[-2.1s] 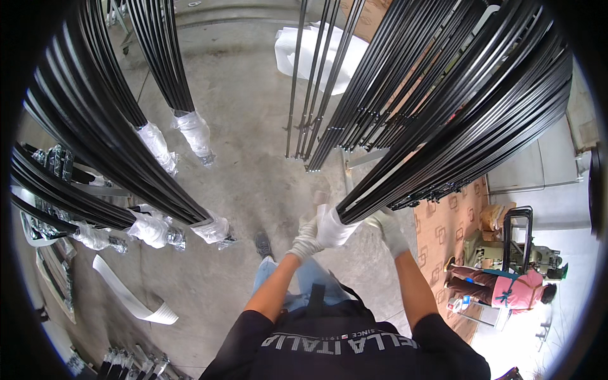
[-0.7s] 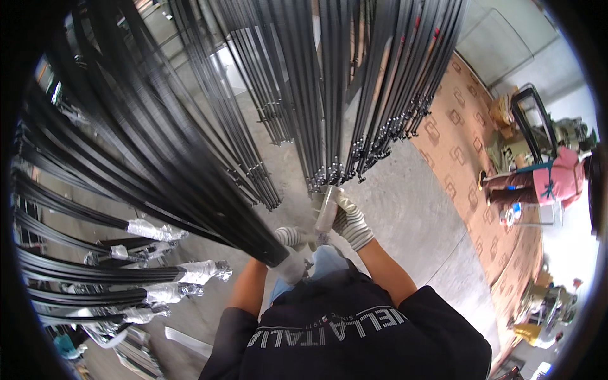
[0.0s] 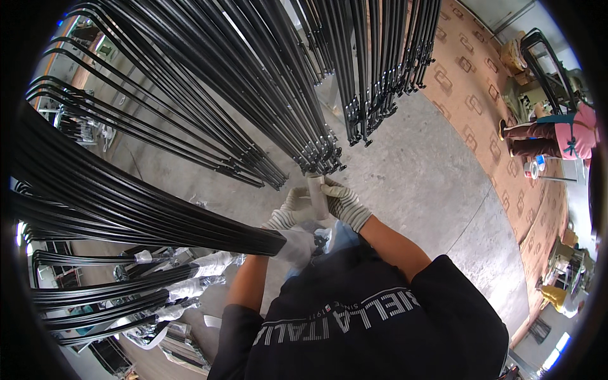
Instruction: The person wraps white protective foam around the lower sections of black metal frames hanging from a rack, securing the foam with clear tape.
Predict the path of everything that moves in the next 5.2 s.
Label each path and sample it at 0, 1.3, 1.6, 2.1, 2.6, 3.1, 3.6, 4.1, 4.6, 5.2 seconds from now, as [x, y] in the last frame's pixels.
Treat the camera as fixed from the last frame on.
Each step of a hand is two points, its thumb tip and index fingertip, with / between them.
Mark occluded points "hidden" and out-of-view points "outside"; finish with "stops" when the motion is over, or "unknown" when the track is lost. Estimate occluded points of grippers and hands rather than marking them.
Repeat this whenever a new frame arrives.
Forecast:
roll of clear tape: [318, 197] [323, 196] [318, 197] [318, 197] [318, 192] [317, 193] [321, 198] [320, 195] [310, 199] [342, 184]
left hand: [317, 212]/[314, 188] [311, 201]/[311, 185] [307, 205]/[302, 197] [299, 191]/[300, 182] [308, 199]/[306, 188] [306, 200]/[307, 192] [301, 195]/[303, 180] [313, 202]/[313, 188] [291, 184]/[292, 185] [303, 188]/[302, 188]
right hand: [326, 186]/[314, 178] [319, 207]/[318, 190] [312, 207]/[314, 187] [321, 191]/[322, 180] [319, 198]/[318, 181] [309, 202]/[315, 184] [327, 193]/[327, 181] [318, 193]/[323, 182] [306, 194]/[308, 186] [326, 178]/[328, 177]

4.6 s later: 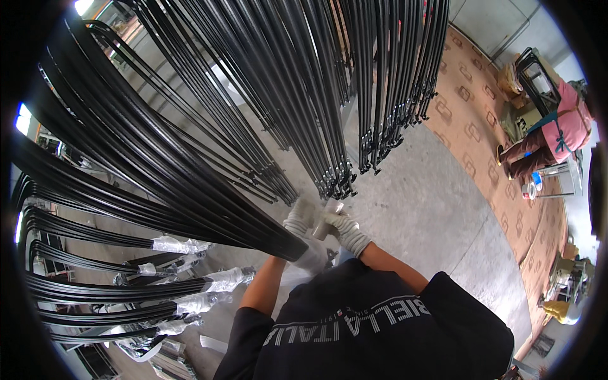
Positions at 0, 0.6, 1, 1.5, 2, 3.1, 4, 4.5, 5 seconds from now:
roll of clear tape: [328, 219] [358, 206] hidden hidden hidden hidden [344, 281] [358, 275] [336, 253]
white foam wrap: [313, 256] [313, 256] [313, 256] [313, 256] [313, 256] [314, 245] [321, 236] [325, 251] [315, 275]
bundle of black metal frames: [161, 171] [161, 171] [161, 171] [161, 171] [161, 171] [267, 161] [276, 181] [285, 193] [286, 188]
left hand: [308, 207]/[308, 208] [319, 211]/[318, 211] [283, 232]/[278, 219] [289, 268]/[287, 262] [282, 223]/[276, 210] [316, 241]/[313, 227] [313, 231]/[313, 222] [310, 241]/[312, 231] [320, 261]/[310, 239]
right hand: [325, 214]/[326, 208] [345, 200]/[345, 200] [277, 229]/[268, 226] [275, 222]/[264, 221] [295, 210]/[283, 211] [306, 196]/[296, 195] [346, 293]/[339, 277] [341, 283]/[344, 272] [316, 261]/[329, 244]

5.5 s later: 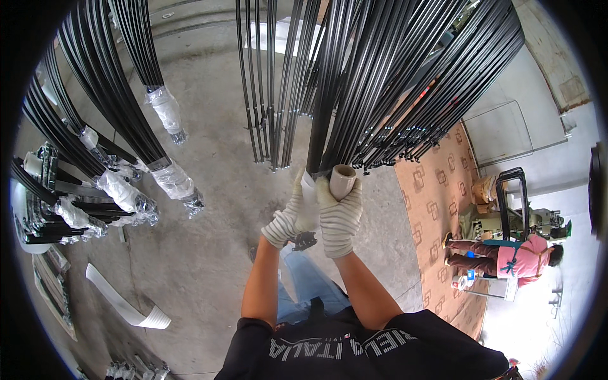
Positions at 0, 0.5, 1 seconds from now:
roll of clear tape: [342, 182] [334, 181] [360, 196]
white foam wrap: [308, 201] [301, 205] [323, 206]
left hand: [319, 213]/[334, 180] [320, 209]/[324, 178] [303, 174]/[306, 167]
right hand: [323, 181]/[339, 178] [317, 179]/[337, 177] [358, 194]/[356, 176]

